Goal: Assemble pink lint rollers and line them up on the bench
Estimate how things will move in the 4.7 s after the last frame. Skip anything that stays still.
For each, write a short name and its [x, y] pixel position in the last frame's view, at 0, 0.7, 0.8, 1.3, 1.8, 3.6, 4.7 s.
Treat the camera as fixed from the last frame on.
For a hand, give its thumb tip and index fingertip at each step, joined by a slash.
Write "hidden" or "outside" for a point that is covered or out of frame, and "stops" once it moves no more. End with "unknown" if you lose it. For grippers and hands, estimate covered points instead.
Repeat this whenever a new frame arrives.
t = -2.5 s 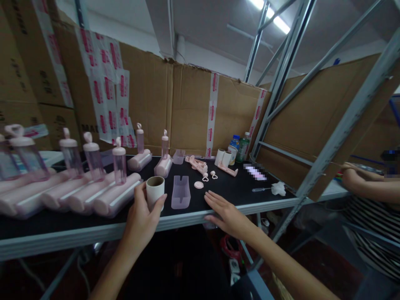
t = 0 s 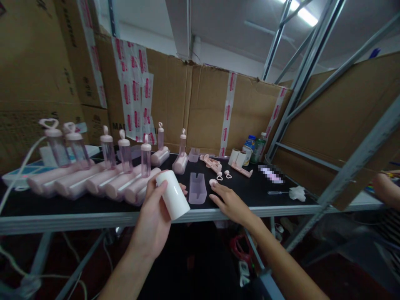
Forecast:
white lint roll: [173, 195] [187, 192] [190, 194] [202, 198] [211, 204] [211, 222] [209, 220]
round pink end cap: [163, 174] [165, 191] [168, 192] [176, 196] [184, 202] hidden hidden
round pink end cap: [213, 182] [226, 196] [217, 198] [227, 198] [240, 205] hidden hidden
left hand: [170, 182]/[168, 175] [181, 185]/[178, 179] [187, 186]/[183, 181] [196, 193]/[189, 185] [213, 204]/[195, 190] [209, 198]/[221, 219] [208, 199]/[209, 191]
right hand: [211, 197]/[209, 187] [233, 195]/[226, 192] [226, 192]/[219, 188] [220, 209]/[227, 185] [239, 209]/[234, 190] [204, 279]/[236, 188] [196, 262]/[224, 188]

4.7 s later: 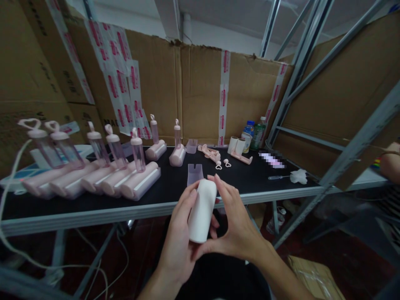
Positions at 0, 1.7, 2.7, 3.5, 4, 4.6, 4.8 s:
white lint roll: [202, 211] [166, 197] [186, 205] [202, 210] [203, 211] [199, 209] [193, 204]
pink roller housing: [213, 155] [233, 146] [203, 196] [221, 206] [221, 205] [213, 208] [209, 202]
left hand: [200, 190]/[203, 182] [163, 188]/[165, 184] [181, 189]/[180, 185] [214, 202]/[198, 179] [216, 207]/[203, 179] [214, 205]/[201, 193] [203, 192]/[193, 180]
right hand: [193, 252]/[216, 178] [233, 139]/[231, 137] [198, 190]/[196, 197] [217, 177]/[209, 189] [215, 176]/[209, 188] [214, 179]/[205, 176] [216, 179]/[207, 170]

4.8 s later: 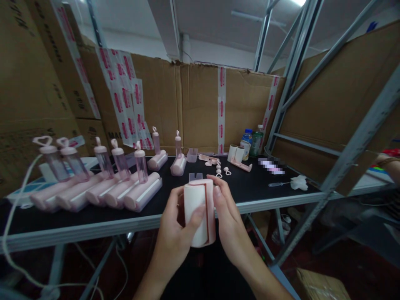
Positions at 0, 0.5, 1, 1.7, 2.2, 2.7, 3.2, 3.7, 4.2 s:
white lint roll: [195, 214] [186, 207] [170, 213] [164, 220] [169, 216] [166, 215] [159, 217] [159, 218] [155, 224]
pink roller housing: [210, 212] [198, 201] [180, 205] [175, 209] [179, 208] [177, 210] [172, 211] [174, 213] [173, 220]
translucent pink handle tube: hidden hidden hidden hidden [208, 154] [207, 163] [206, 186] [199, 201] [199, 205]
left hand: [204, 202]/[194, 190] [189, 194]/[190, 185] [175, 190]/[180, 190] [168, 190]/[178, 195] [178, 189]/[180, 196] [173, 188]/[177, 194] [167, 187]/[170, 193] [169, 190]/[168, 189] [170, 192]/[167, 194]
right hand: [216, 189]/[207, 180] [196, 203]/[195, 198] [230, 167]/[229, 163] [239, 149]/[240, 146] [211, 153]/[212, 150] unknown

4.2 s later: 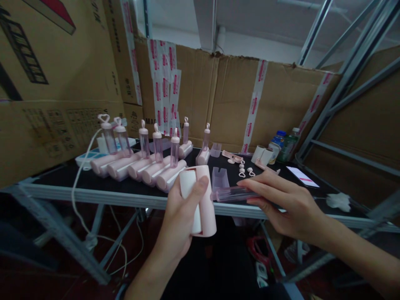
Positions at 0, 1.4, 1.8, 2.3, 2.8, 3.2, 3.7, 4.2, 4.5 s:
white lint roll: [191, 203] [182, 209] [192, 205] [217, 213] hidden hidden hidden hidden hidden
pink roller housing: [207, 203] [202, 210] [210, 207] [238, 215] [239, 249] [219, 239] [222, 253] [224, 259] [221, 273]
translucent pink handle tube: [234, 194] hidden [238, 201] [276, 205] [229, 202] [212, 188] [233, 197] [236, 203] [240, 208]
pink heart loop cap: [251, 172] [251, 172] [251, 172] [251, 172] [252, 169] [253, 167] [249, 188] [249, 196] [252, 201]
left hand: [208, 176]/[201, 178] [207, 182]/[195, 183] [214, 179]/[200, 182] [221, 180]/[223, 186] [245, 208]/[241, 201] [225, 190]/[220, 200] [234, 205]/[228, 208] [241, 208]/[234, 211] [246, 216]/[240, 218]

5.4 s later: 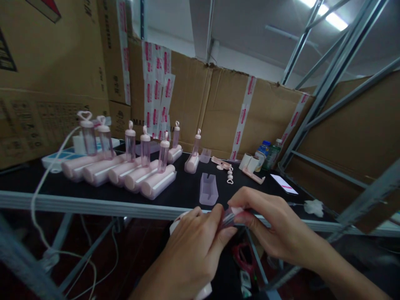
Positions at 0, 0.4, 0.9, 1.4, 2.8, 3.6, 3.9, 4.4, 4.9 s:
white lint roll: hidden hidden [210, 177] [207, 183] hidden [187, 176] stops
pink roller housing: [204, 291] [202, 286] [216, 179] [214, 184] [195, 181] [182, 174] stops
translucent pink handle tube: [227, 217] [225, 215] [226, 157] [220, 159] [202, 167] [185, 159] stops
pink heart loop cap: [238, 212] [241, 199] [237, 137] [226, 141] [207, 151] [187, 142] stops
translucent roller cover: [209, 189] [209, 189] [209, 189] [210, 198] [196, 194] [188, 180] [189, 179] [187, 183] [187, 183]
white lint roll: [252, 165] [252, 165] [252, 165] [252, 165] [252, 165] [252, 165] [247, 166] [233, 169] [203, 196]
left hand: [231, 227]/[228, 227] [232, 221]/[231, 221] [198, 192]/[197, 175] [202, 199]/[203, 184] [194, 196]/[201, 179] [179, 188]/[188, 178] [182, 188]/[189, 177] [212, 199]/[212, 179] [214, 189]/[208, 191]
right hand: [236, 215]/[234, 221] [227, 215]/[227, 207] [232, 145]/[234, 148] [222, 148]/[225, 152] [202, 158]/[206, 160] [220, 141]/[219, 141] unknown

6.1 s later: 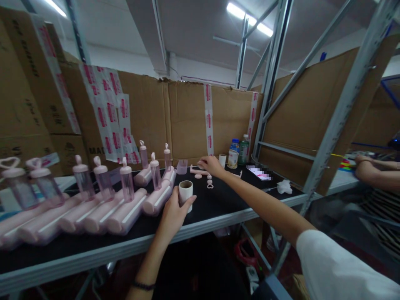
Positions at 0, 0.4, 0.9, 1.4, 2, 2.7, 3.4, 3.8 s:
white lint roll: [186, 194] [186, 195] [185, 198] [187, 197] [186, 198] [179, 197] [192, 191] [193, 187]
round pink end cap: [198, 176] [193, 181] [185, 186] [186, 186] [185, 186] [164, 189] [166, 194] [162, 188]
round pink end cap: hidden hidden hidden hidden hidden [197, 192] [208, 193] [205, 193]
left hand: [194, 195]/[188, 188] [194, 195]/[188, 188] [193, 197]/[189, 187] [193, 195]/[189, 184] [194, 195]/[189, 183] [182, 194]/[169, 187] [186, 190]/[173, 194] [187, 186]/[169, 186]
right hand: [198, 165]/[199, 165] [192, 179]/[189, 181] [187, 190]/[178, 186] [186, 193]/[177, 187] [188, 195]/[178, 186] [197, 196]/[192, 188] [208, 197]/[207, 184] [197, 210]/[207, 185]

